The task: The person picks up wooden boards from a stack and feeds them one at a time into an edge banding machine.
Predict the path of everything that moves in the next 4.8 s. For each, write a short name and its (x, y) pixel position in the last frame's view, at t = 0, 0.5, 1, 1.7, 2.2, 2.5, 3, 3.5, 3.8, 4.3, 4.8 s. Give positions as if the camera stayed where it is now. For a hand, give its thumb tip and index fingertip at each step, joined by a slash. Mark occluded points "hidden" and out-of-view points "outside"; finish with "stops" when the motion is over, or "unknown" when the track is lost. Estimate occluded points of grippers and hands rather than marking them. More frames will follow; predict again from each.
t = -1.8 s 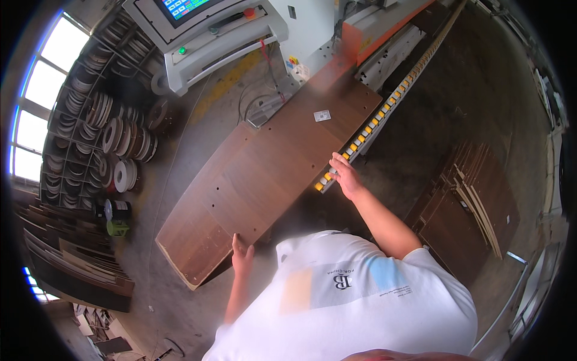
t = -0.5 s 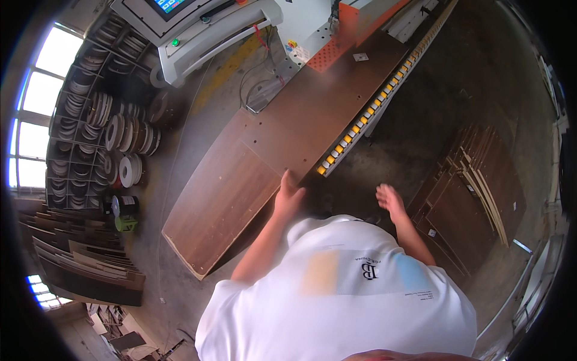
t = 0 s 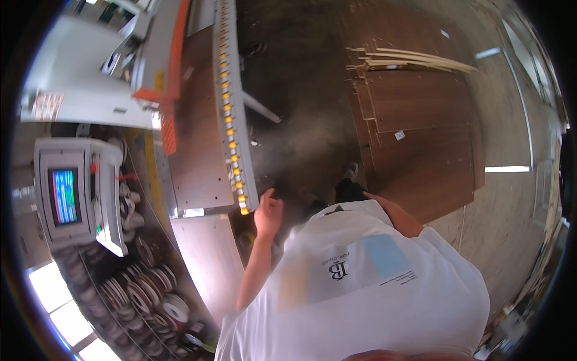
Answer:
wide brown wooden board: (419, 153) (419, 153) (415, 144) (384, 130) (345, 154) (326, 163) (274, 168) (227, 205) (222, 206) (217, 207) (219, 187)
left hand: (279, 204)/(272, 193) (316, 219)/(314, 212) (306, 238)/(304, 236) (340, 166)/(338, 168) (289, 195)/(287, 194) (264, 214)/(273, 221) (248, 257)/(258, 251) (261, 283)/(271, 278) (258, 281)/(269, 275) (261, 279)/(271, 278) (256, 262)/(264, 258)
right hand: (366, 198)/(365, 201) (385, 153)/(377, 158) (392, 135)/(380, 137) (365, 177)/(348, 184) (393, 173)/(383, 177) (375, 170)/(369, 175) (332, 145)/(330, 149) (261, 176)/(267, 175) (256, 178)/(256, 174) (255, 177)/(252, 175) (248, 147)/(245, 148)

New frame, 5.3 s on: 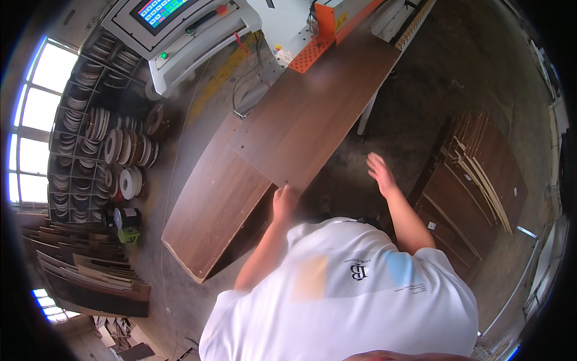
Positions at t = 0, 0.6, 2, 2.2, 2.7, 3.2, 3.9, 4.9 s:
wide brown wooden board: (316, 108) (417, 34) (417, 34) (417, 34) (417, 34) (417, 34) (417, 34) hidden
long narrow brown board: (455, 202) (455, 202) (432, 209) (427, 206) (392, 202) (379, 180) (282, 150) (288, 120)
left hand: (288, 187)/(291, 187) (353, 216)/(351, 217) (391, 192)/(386, 186) (370, 187)/(364, 182) (333, 173)/(328, 180) (271, 167)/(274, 174) (216, 233)/(221, 237) (299, 147)/(290, 128)
right hand: (376, 160)/(372, 155) (378, 252)/(374, 251) (378, 256)/(373, 257) (402, 241)/(396, 241) (411, 226)/(404, 227) (406, 204)/(401, 205) (312, 155)/(312, 158) (391, 258)/(390, 259)

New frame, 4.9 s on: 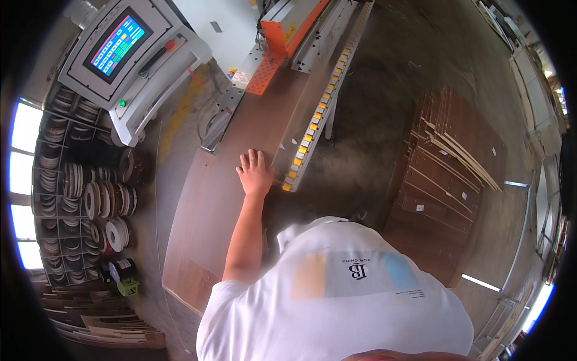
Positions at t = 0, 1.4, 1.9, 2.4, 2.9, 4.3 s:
long narrow brown board: (255, 144) (276, 103) (282, 95) (302, 80) stops
short narrow brown board with label: (428, 211) (428, 211) (428, 211) (428, 211) (428, 211) (414, 171)
left hand: (272, 169)/(258, 152) (273, 141)/(272, 123) (261, 165)/(261, 149) (302, 171)/(304, 160) (358, 214)/(357, 210) (390, 186)/(400, 169)
right hand: (388, 249)/(387, 249) (357, 268)/(355, 269) (360, 260)/(358, 261) (367, 250)/(366, 250) (400, 215)/(397, 220) (395, 181)/(390, 178)

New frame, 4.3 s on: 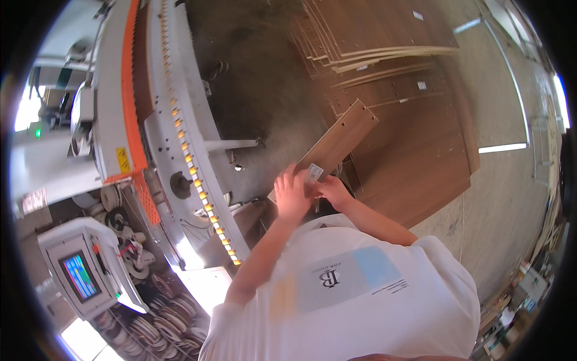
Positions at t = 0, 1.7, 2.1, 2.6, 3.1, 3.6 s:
short narrow brown board with label: (329, 149) (176, 218) (169, 228) (164, 220) (159, 205) hidden
left hand: (313, 192)/(306, 172) (202, 238)/(188, 237) (193, 245)/(185, 243) (183, 233)/(177, 230) (189, 207)/(182, 201) (217, 195)/(196, 190)
right hand: (315, 180)/(311, 178) (312, 224)/(312, 206) (320, 218)/(321, 204) (328, 215)/(328, 204) (341, 213)/(344, 205) (356, 207)/(359, 201)

